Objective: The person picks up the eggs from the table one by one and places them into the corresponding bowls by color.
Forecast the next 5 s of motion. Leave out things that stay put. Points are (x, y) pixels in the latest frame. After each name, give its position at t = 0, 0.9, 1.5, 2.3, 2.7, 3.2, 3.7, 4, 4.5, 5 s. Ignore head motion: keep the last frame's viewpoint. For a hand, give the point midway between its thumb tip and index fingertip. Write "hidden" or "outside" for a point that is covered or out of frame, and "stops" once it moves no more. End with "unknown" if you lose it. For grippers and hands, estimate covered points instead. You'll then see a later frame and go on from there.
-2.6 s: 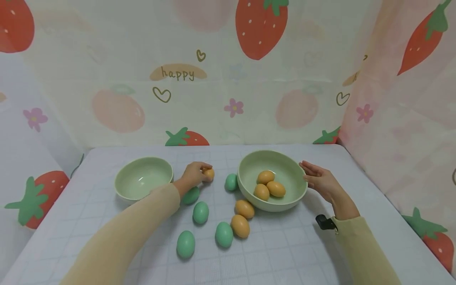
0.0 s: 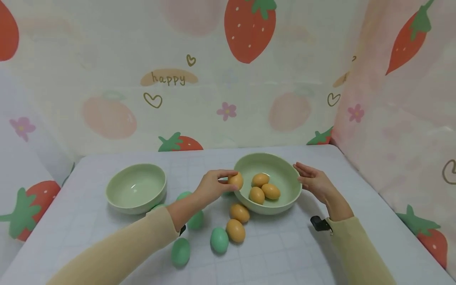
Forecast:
orange egg: (236, 181) (252, 184) (263, 186) (272, 198) stops
left hand: (235, 177) (250, 180) (261, 183) (269, 194) (269, 196) (266, 197) (264, 191) (259, 184) (240, 186) (230, 191)

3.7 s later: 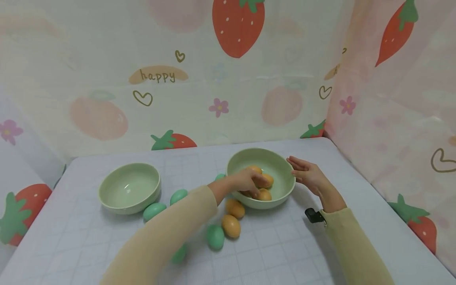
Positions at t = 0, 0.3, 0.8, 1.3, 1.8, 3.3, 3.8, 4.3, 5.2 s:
orange egg: (235, 208) (235, 208) (235, 208) (235, 208) (235, 208) (234, 211) (230, 207) (221, 201) (222, 185)
green egg: (178, 251) (178, 251) (178, 251) (178, 251) (178, 251) (200, 255) stops
left hand: (258, 186) (252, 180) (234, 183) (224, 187) (226, 198) (233, 204) (227, 199) (218, 192) (220, 177)

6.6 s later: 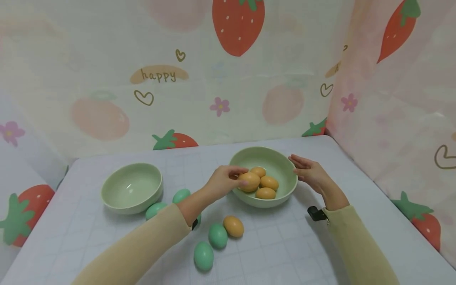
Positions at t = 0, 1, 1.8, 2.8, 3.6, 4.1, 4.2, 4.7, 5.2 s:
orange egg: (249, 181) (255, 188) (258, 194) stops
left hand: (244, 174) (252, 182) (252, 188) (238, 183) (224, 193) (226, 202) (227, 205) (231, 210) (235, 214)

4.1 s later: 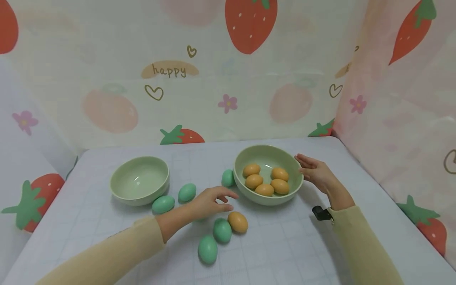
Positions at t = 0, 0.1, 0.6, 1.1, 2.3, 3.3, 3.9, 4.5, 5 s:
orange egg: (238, 222) (238, 222) (238, 222) (239, 222) (239, 221) (238, 204) (241, 193) (247, 185) (254, 181)
left hand: (232, 199) (233, 201) (236, 206) (240, 210) (240, 214) (238, 197) (241, 185) (245, 178) (252, 173)

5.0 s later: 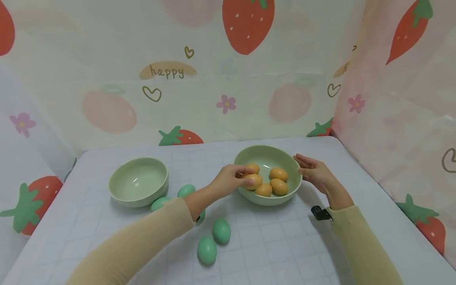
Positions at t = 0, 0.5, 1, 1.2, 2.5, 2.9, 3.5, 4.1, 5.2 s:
orange egg: (252, 181) (257, 181) (264, 188) stops
left hand: (250, 174) (256, 174) (262, 180) (264, 184) (258, 180) (229, 169) (172, 160) (126, 165) (116, 172)
right hand: (289, 161) (289, 161) (290, 160) (290, 161) (289, 160) (293, 153) (282, 146) (257, 167) (221, 216)

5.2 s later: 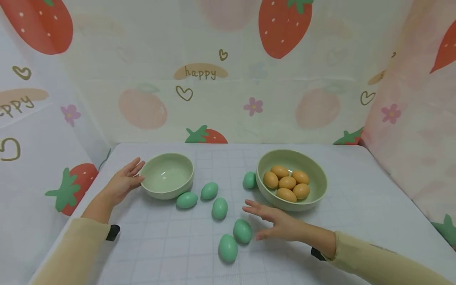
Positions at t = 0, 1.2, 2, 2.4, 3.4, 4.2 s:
green egg: (242, 231) (242, 230) (231, 205) (221, 194) (203, 174) (188, 166)
right hand: (245, 216) (235, 223) (224, 201) (214, 188) (198, 171) (184, 161)

